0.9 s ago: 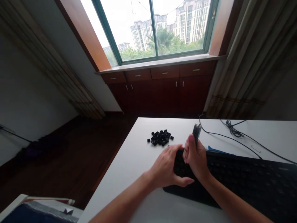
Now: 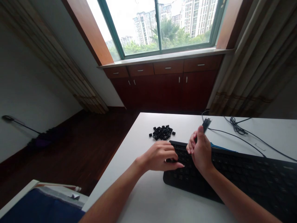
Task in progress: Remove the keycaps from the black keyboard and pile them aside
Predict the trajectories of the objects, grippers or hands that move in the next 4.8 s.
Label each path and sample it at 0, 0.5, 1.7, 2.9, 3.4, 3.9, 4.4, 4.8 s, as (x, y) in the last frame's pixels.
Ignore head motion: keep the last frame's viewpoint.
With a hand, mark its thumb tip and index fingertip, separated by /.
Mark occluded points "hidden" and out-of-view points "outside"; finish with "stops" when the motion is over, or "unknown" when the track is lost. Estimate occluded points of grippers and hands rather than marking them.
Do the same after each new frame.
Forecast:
dark keycap puller with wire loop: (203, 133) hidden (219, 143) (212, 147) (214, 152) stops
black keycap: (175, 161) (159, 134) hidden hidden hidden hidden hidden hidden
left hand: (182, 166)/(175, 161) (160, 133)/(162, 132) (189, 161)/(189, 158) (190, 167)/(193, 164) (190, 168)/(193, 165) (193, 172)/(193, 164) stops

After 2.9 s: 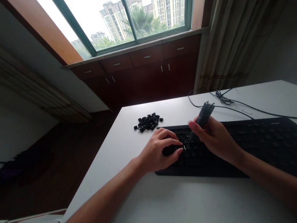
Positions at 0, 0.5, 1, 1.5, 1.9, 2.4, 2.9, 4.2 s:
dark keycap puller with wire loop: (201, 120) (204, 126) (204, 126) (205, 126) (203, 126) (184, 122) (170, 122) (190, 126)
left hand: (181, 150)/(184, 146) (182, 151)/(184, 146) (185, 154)/(184, 145) (184, 155)/(184, 146) (184, 154)/(183, 147) (184, 150)/(183, 143) (167, 144)/(173, 133) (181, 164)/(179, 153)
right hand: (190, 125)/(193, 127) (188, 135)/(195, 133) (188, 134)/(195, 133) (189, 133)/(195, 135) (189, 133)/(192, 134) (175, 131)/(182, 134) (162, 126)/(169, 131) (178, 137)/(192, 138)

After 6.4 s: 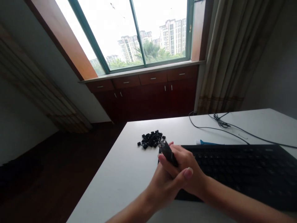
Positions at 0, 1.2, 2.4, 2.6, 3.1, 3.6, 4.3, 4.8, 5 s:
dark keycap puller with wire loop: (170, 157) (164, 153) (171, 152) (173, 150) (190, 140) (187, 139) (183, 141) stops
black keycap: hidden hidden hidden hidden hidden (168, 161) (143, 139) (148, 140) hidden
left hand: (191, 172)/(186, 153) (173, 158)/(177, 155) (178, 162)/(181, 161) (177, 160)/(180, 157) (187, 193)/(183, 158) (170, 163)/(169, 161) (145, 137)/(145, 137) (148, 139)/(150, 139) (148, 137)/(149, 136)
right hand: (162, 159)/(169, 165) (158, 159)/(157, 163) (165, 161)/(167, 169) (165, 159)/(168, 166) (187, 139)/(183, 157) (184, 139)/(180, 153) (180, 142)/(178, 157) stops

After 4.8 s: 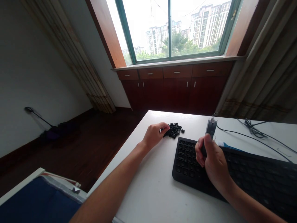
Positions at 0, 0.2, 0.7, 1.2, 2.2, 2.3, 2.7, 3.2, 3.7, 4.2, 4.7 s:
dark keycap puller with wire loop: (208, 137) (209, 137) (231, 136) (241, 144) (231, 139) (229, 138) (232, 148) (226, 151) (223, 152) (223, 154) (218, 152)
left hand: (168, 128)/(170, 129) (169, 127)/(170, 126) (198, 159)/(196, 153) (190, 197)/(205, 150) (188, 187)/(199, 146) (189, 189)/(201, 150) (203, 181)/(202, 168) (205, 182)/(201, 178) (204, 181)/(199, 177) (211, 186)/(197, 173) (208, 183)/(199, 174)
right hand: (205, 136)/(199, 150) (207, 136)/(199, 149) (219, 133)/(219, 145) (236, 137)/(223, 146) (221, 133)/(217, 147) (218, 135)/(215, 148) (217, 151)/(217, 160) (212, 157)/(213, 164) (208, 160)/(209, 164) (206, 163)/(209, 167) (204, 162)/(208, 167)

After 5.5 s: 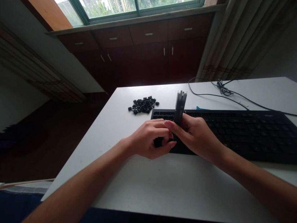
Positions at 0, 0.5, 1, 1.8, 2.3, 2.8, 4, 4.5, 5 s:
dark keycap puller with wire loop: (179, 113) (174, 113) (176, 113) (148, 120) (145, 126) (151, 123) (146, 127) (152, 119) (152, 116)
left hand: (172, 144)/(163, 145) (173, 142)/(160, 146) (172, 140)/(160, 147) (181, 158)/(191, 150) (179, 153)/(188, 149) (179, 162)/(183, 155) (166, 155)/(169, 113) (170, 155)/(171, 114) (171, 151)/(171, 114)
right hand: (166, 126)/(174, 131) (163, 124)/(173, 130) (165, 125)/(176, 131) (157, 132)/(152, 136) unknown

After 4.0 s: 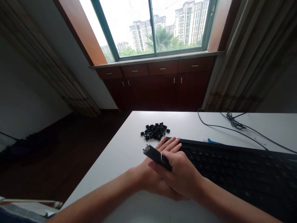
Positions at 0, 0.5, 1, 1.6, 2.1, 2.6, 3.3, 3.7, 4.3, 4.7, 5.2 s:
dark keycap puller with wire loop: (160, 159) (167, 151) (167, 149) (174, 147) (182, 151) (179, 149) (174, 142) (173, 142) (171, 139) (166, 141) (166, 144)
black keycap: hidden hidden hidden hidden hidden (162, 140) (148, 129) (149, 130) hidden hidden hidden
left hand: (179, 196)/(183, 145) (183, 196)/(185, 147) (184, 190)/(184, 146) (181, 181)/(181, 153) (176, 167)/(175, 157) (163, 145)/(164, 137) (148, 131)/(150, 127) (149, 132)/(151, 128) (151, 132)/(154, 128) (164, 142)/(166, 141) (163, 142)/(167, 141)
right hand: (151, 165)/(151, 159) (156, 154)/(155, 157) (157, 150)/(159, 159) (163, 148)/(164, 157) (168, 151)/(172, 162) (166, 151)/(172, 162) (173, 141)/(170, 140) (180, 140)/(169, 137) (172, 140)/(169, 134) (165, 146)/(166, 135) (169, 142)/(166, 139)

